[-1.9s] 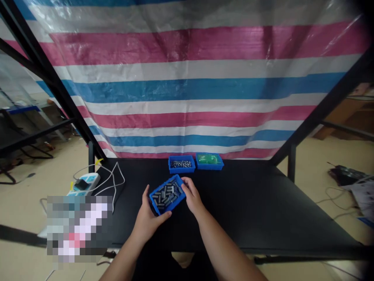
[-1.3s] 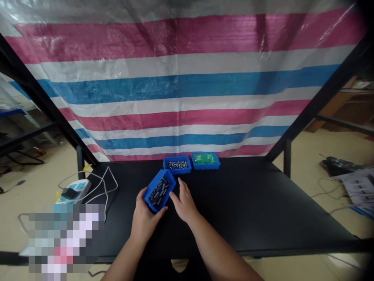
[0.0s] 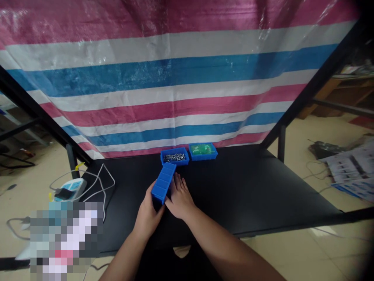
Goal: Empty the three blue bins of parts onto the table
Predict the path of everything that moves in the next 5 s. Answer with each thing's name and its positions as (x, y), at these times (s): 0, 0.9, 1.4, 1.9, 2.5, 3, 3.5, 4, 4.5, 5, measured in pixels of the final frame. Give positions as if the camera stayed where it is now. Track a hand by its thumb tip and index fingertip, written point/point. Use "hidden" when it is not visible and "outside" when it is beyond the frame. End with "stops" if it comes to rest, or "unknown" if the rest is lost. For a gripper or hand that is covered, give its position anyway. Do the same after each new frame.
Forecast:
blue plastic bin: (164, 183) (167, 182) (159, 181) (156, 179) (154, 177) (138, 172) (143, 162) stops
batch of gray cylindrical parts: hidden hidden (168, 189) (167, 196) (165, 198) (166, 196) (166, 196) (167, 196) (172, 202) (177, 202)
left hand: (163, 203)/(155, 181) (161, 202)/(157, 182) (159, 199)/(151, 180) (155, 197)/(146, 180) (154, 195)/(144, 181) (126, 176)/(127, 175) (135, 160)/(130, 159) (169, 231)/(155, 195) (178, 216)/(170, 179) (177, 213)/(177, 180)
right hand: (163, 196)/(171, 176) (166, 194)/(174, 175) (167, 190)/(175, 174) (164, 186)/(170, 171) (163, 186)/(168, 172) (164, 185)/(171, 171) (165, 185)/(170, 173) (168, 183)/(170, 174) (171, 193)/(170, 180) (179, 218)/(174, 180)

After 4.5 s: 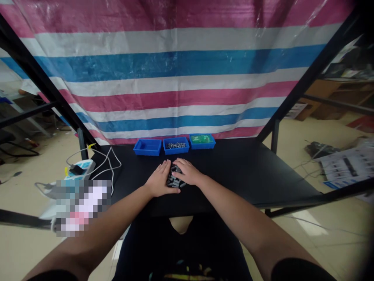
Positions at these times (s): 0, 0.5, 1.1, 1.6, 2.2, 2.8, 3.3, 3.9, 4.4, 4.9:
blue plastic bin: (176, 145) (176, 145) (176, 145) (176, 145) (176, 145) (175, 147) (178, 148) (195, 153) (193, 154) (187, 153)
batch of small silver parts: (176, 145) (176, 145) (176, 145) (176, 145) (176, 145) (175, 147) (178, 148) (192, 155) (191, 155) (187, 154)
left hand: (179, 192)/(172, 162) (178, 189)/(178, 163) (176, 179)/(179, 165) (176, 180)/(179, 162) (177, 166)/(179, 156) (169, 157)/(169, 148) (174, 159)/(169, 148) (188, 166)/(184, 163) (190, 191)/(173, 163) (185, 180)/(173, 163)
right hand: (173, 173)/(172, 163) (179, 193)/(175, 163) (177, 180)/(176, 166) (178, 179)/(176, 162) (181, 160)/(178, 151) (182, 153)/(180, 149) (187, 153)/(184, 150) (198, 153)/(207, 143) (194, 158)/(204, 145) (186, 158)/(196, 143)

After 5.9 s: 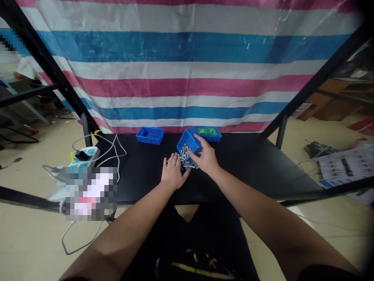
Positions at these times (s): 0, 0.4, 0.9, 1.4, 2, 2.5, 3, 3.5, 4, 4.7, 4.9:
blue plastic bin: (189, 144) (188, 142) (187, 139) (185, 143) (189, 138) (181, 132) (178, 134) stops
blue plastic bin: (209, 133) (209, 133) (209, 133) (209, 133) (209, 133) (209, 133) (208, 131) (208, 133) (211, 132) (220, 157) (228, 162)
bunch of green plastic packets: (207, 131) (207, 131) (207, 131) (207, 131) (207, 131) (207, 131) (203, 130) (207, 131) (209, 130) (217, 156) (225, 161)
right hand: (189, 152)/(194, 134) (190, 150)/(193, 133) (188, 150)/(189, 133) (188, 154)/(184, 139) (191, 149)/(191, 133) (183, 129)/(191, 127) (201, 135)/(201, 130) (214, 140)/(217, 135) (216, 137)/(218, 136) (227, 165)/(221, 155) (226, 171)/(213, 161)

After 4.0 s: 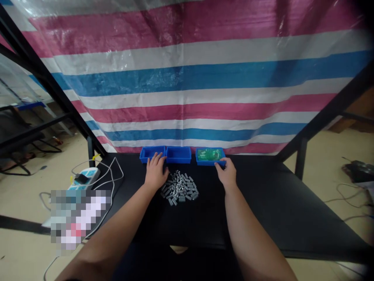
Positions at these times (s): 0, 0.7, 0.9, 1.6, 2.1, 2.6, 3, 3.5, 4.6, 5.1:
blue plastic bin: (210, 157) (212, 197) (221, 205) (200, 179) (207, 167) (220, 160) (218, 158) (203, 156) stops
bunch of green plastic packets: (209, 155) (211, 193) (220, 201) (189, 184) (188, 190) stops
left hand: (167, 168)/(168, 157) (202, 216)/(195, 190) (208, 228)/(203, 193) (174, 206)/(168, 170) (172, 208)/(168, 171) (171, 206)/(171, 175) (171, 200)/(173, 177) (170, 202)/(174, 180) (167, 158)/(167, 154) (167, 159)/(167, 155)
right hand: (216, 163)/(220, 161) (223, 206)/(218, 189) (221, 215)/(209, 195) (198, 195)/(207, 167) (205, 180)/(217, 158) (216, 164)/(236, 155) (222, 162)/(234, 158) (214, 166)/(212, 159) (212, 170)/(213, 159) (214, 169)/(214, 158)

